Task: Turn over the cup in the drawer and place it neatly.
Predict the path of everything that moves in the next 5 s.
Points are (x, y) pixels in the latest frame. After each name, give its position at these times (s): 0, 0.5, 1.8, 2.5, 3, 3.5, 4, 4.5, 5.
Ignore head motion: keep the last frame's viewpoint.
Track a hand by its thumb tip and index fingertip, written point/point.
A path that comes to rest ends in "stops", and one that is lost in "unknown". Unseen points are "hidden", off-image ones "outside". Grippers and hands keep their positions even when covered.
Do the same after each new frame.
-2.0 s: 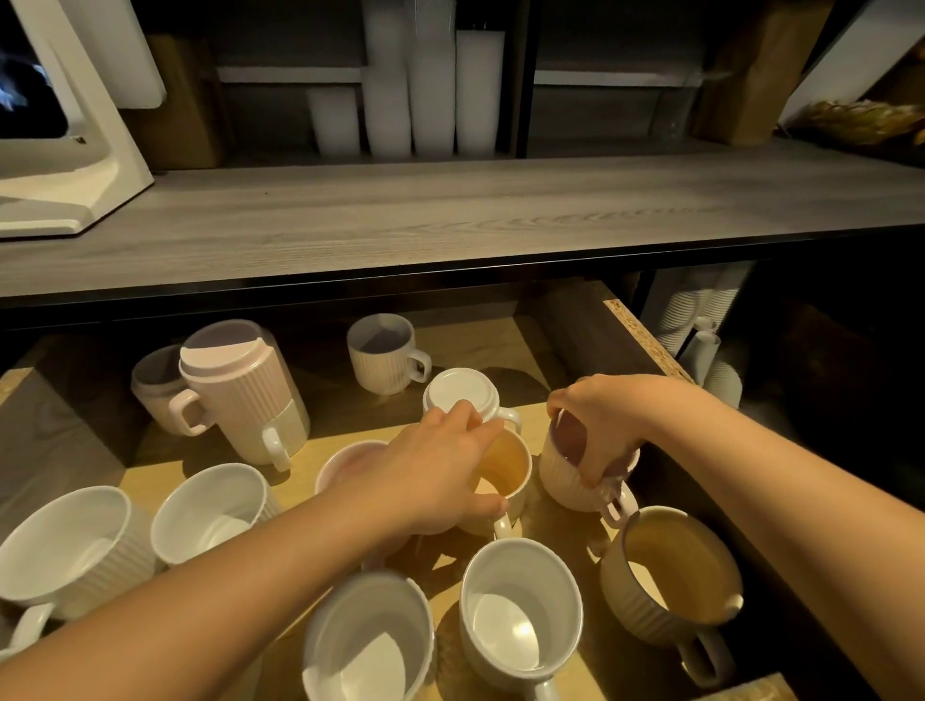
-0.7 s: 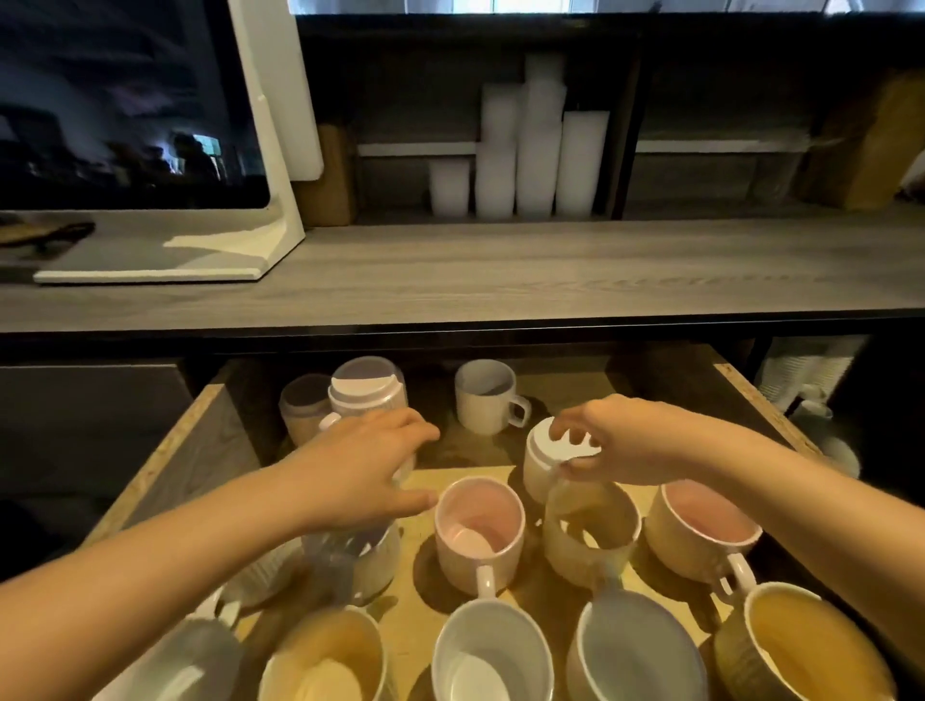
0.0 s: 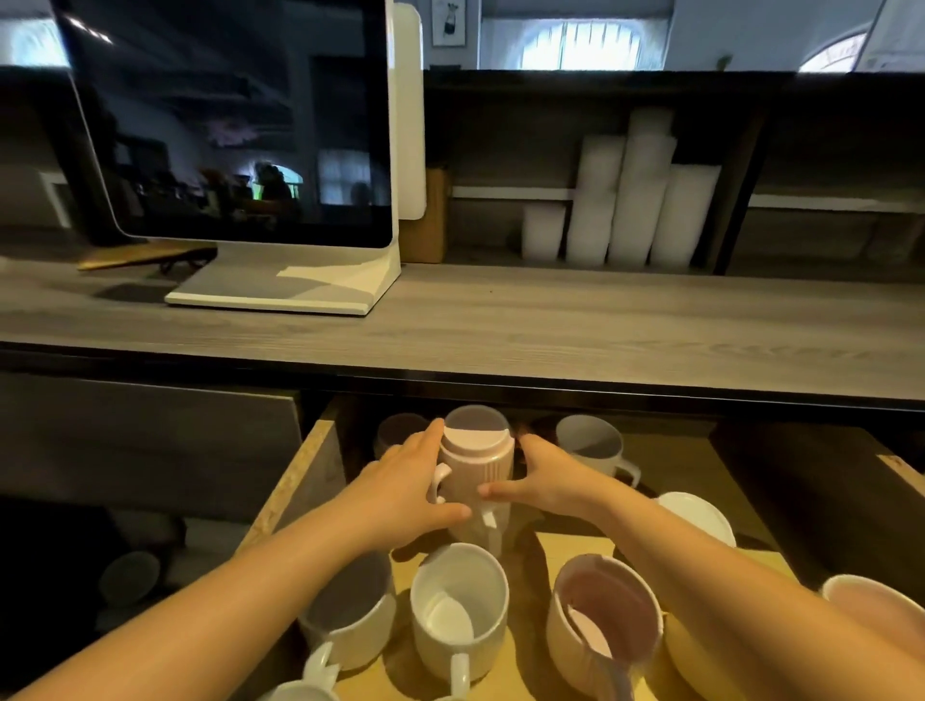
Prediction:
pink ribbed mug: (476, 451) (488, 456) (501, 504) (380, 470) (368, 475) (371, 489) stops
white ribbed mug: (481, 523) (481, 523) (481, 523) (481, 523) (481, 523) (481, 523) (470, 500) (502, 496) (555, 493)
left hand: (476, 505)/(448, 405) (503, 506)/(480, 401) (500, 559)/(508, 442) (366, 505)/(380, 422) (364, 506)/(367, 427) (359, 518)/(359, 478) (429, 533)/(438, 467) (453, 550)/(454, 460) (539, 558)/(527, 449)
right hand: (473, 488)/(485, 446) (478, 501)/(490, 424) (501, 544)/(498, 426) (356, 479)/(403, 427) (354, 485)/(386, 438) (364, 504)/(385, 454) (447, 507)/(445, 470) (502, 524)/(492, 432) (581, 539)/(573, 430)

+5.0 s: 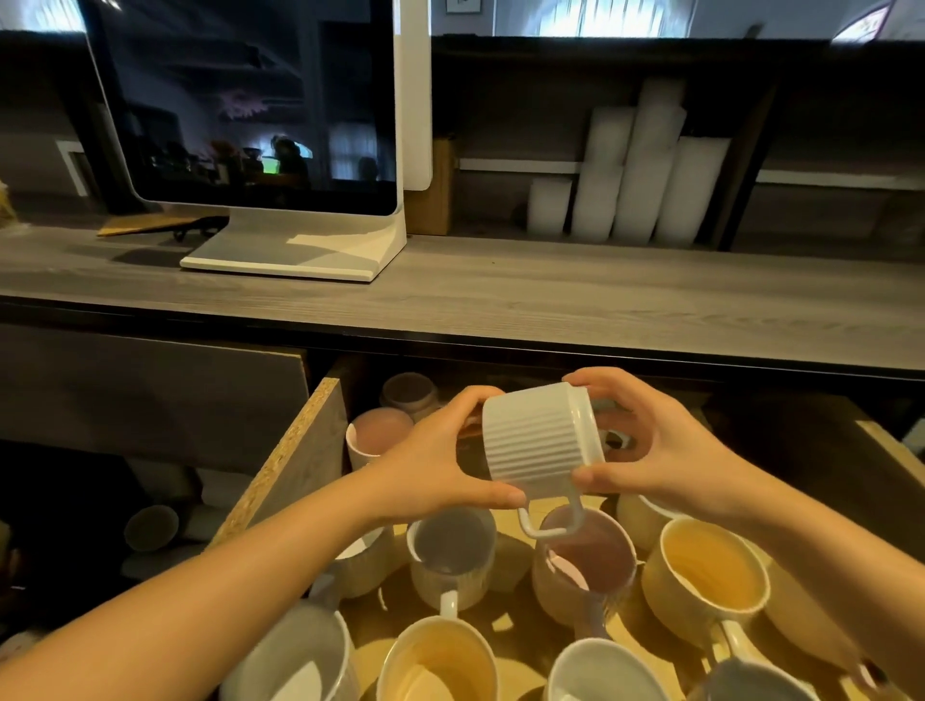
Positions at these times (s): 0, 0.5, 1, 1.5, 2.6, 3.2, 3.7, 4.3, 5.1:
white ribbed mug: (541, 441) (533, 453) (519, 457) (484, 431) (455, 456) (464, 451) stops
white ribbed mug: (577, 408) (577, 408) (577, 408) (577, 408) (577, 408) (570, 418) (577, 423) (561, 448) (566, 462)
left hand: (523, 498)/(517, 403) (558, 498)/(530, 380) (508, 498)/(508, 391) (495, 469)/(498, 373) (416, 494)/(408, 435) (476, 480)/(471, 419) (508, 493)/(501, 433) stops
right hand: (561, 479)/(558, 382) (542, 421)/(521, 414) (554, 413)/(522, 413) (480, 452)/(487, 377) (440, 469)/(465, 419) (574, 433)/(581, 415) (563, 434)/(591, 432) (549, 465)/(557, 422) (562, 451)/(581, 412)

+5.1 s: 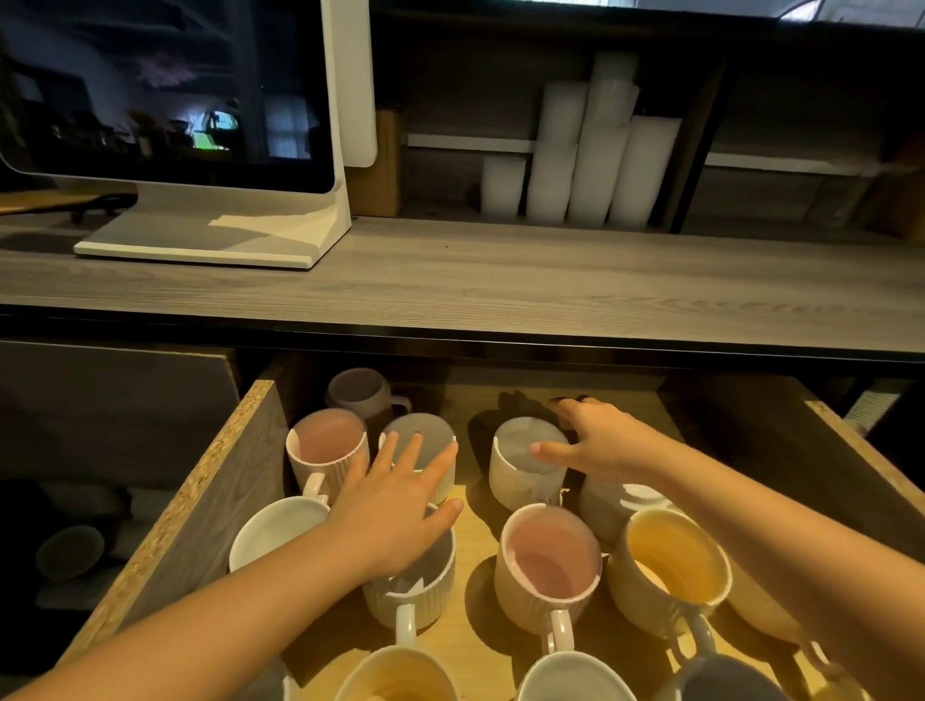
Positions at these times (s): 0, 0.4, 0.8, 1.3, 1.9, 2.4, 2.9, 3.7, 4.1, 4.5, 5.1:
white ribbed mug: (622, 503) (627, 492) (653, 464) (659, 453) (643, 464) (678, 444) (663, 432) (628, 462) (636, 457) stops
left hand: (463, 492)/(459, 430) (532, 492)/(530, 426) (562, 506)/(556, 413) (597, 532)/(594, 390) (629, 534)/(611, 384) (683, 495)/(659, 375) (681, 461)/(645, 372) (648, 483)/(613, 421) (549, 489)/(538, 421) (406, 441)/(377, 403) (407, 453)/(381, 420)
right hand: (523, 447)/(541, 403) (597, 502)/(608, 430) (619, 481)/(621, 390) (669, 447)/(617, 364) (636, 446)/(619, 402) (687, 410)/(650, 393) (677, 414)/(664, 410) (649, 444)/(646, 441) (569, 431)/(561, 396) (435, 418)/(442, 400) (410, 398)/(408, 400)

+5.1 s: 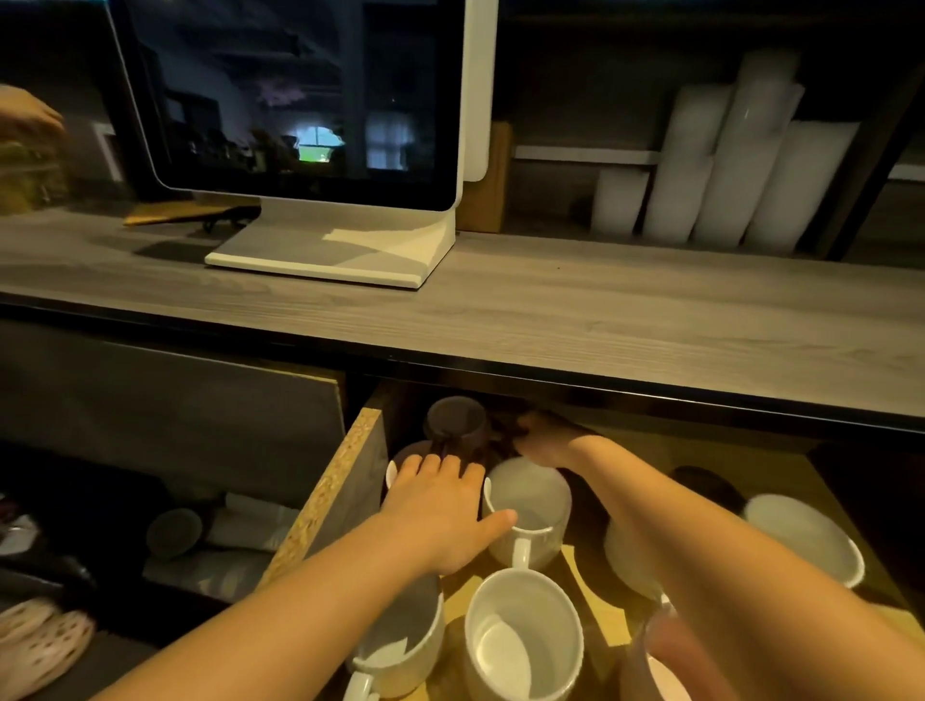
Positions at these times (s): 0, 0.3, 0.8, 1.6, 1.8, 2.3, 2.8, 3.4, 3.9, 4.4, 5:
pink ribbed mug: (458, 426) (475, 424) (564, 433) (624, 503) (653, 545) (773, 602) (888, 619) outside outside outside outside
left hand: (512, 506)/(480, 459) (511, 505)/(477, 461) (519, 499)/(484, 448) (650, 557)/(596, 414) (679, 589)/(625, 448) (761, 680)/(719, 510) (859, 700)/(851, 488) outside (846, 575)/(814, 499) (842, 567)/(801, 497) (845, 578)/(805, 499)
right hand: (511, 436)/(506, 436) (511, 413)/(509, 421) (617, 437)/(611, 423) (676, 516)/(650, 484) (694, 558)/(664, 509) (812, 545)/(722, 500) (907, 590)/(808, 495) outside outside outside/(921, 505) outside/(906, 521)

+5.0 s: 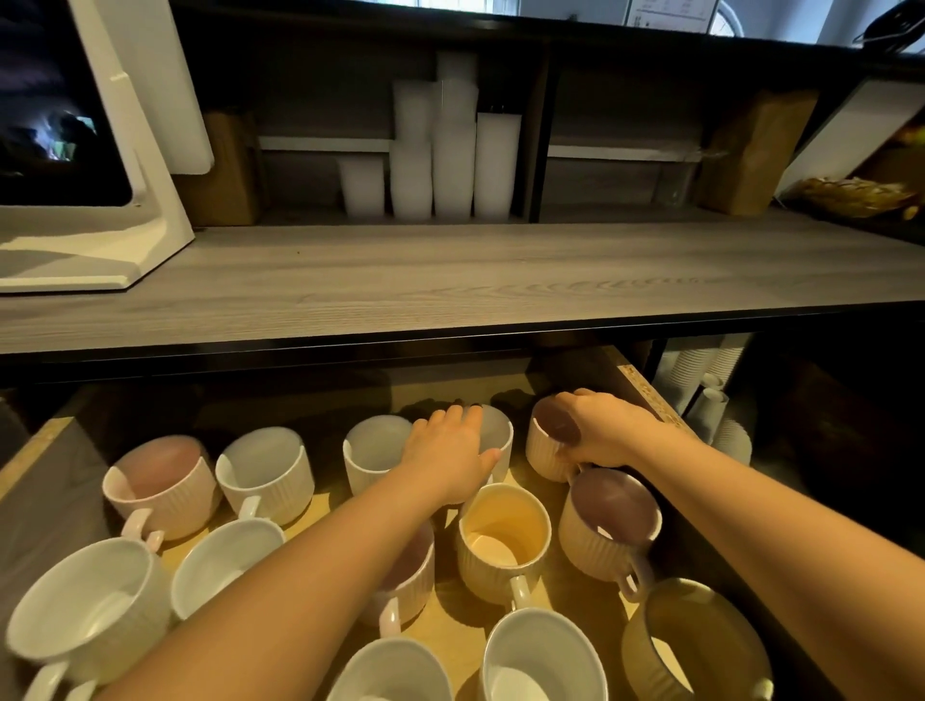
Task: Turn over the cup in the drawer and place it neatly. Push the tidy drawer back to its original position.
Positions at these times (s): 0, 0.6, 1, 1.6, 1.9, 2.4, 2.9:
pink ribbed mug: (558, 437) (565, 480) (565, 480) (565, 480) (565, 480) (565, 480) hidden
wooden drawer: (387, 556) (387, 556) (387, 556) (395, 563) (394, 504) (395, 446) (404, 419)
left hand: (500, 446)/(483, 399) (408, 591)/(416, 526) outside outside outside/(266, 624) (333, 539)/(306, 455) (349, 412)/(304, 298)
right hand: (557, 452)/(547, 397) (440, 569)/(419, 515) outside outside outside/(405, 610) (359, 525)/(389, 424) (361, 406)/(392, 328)

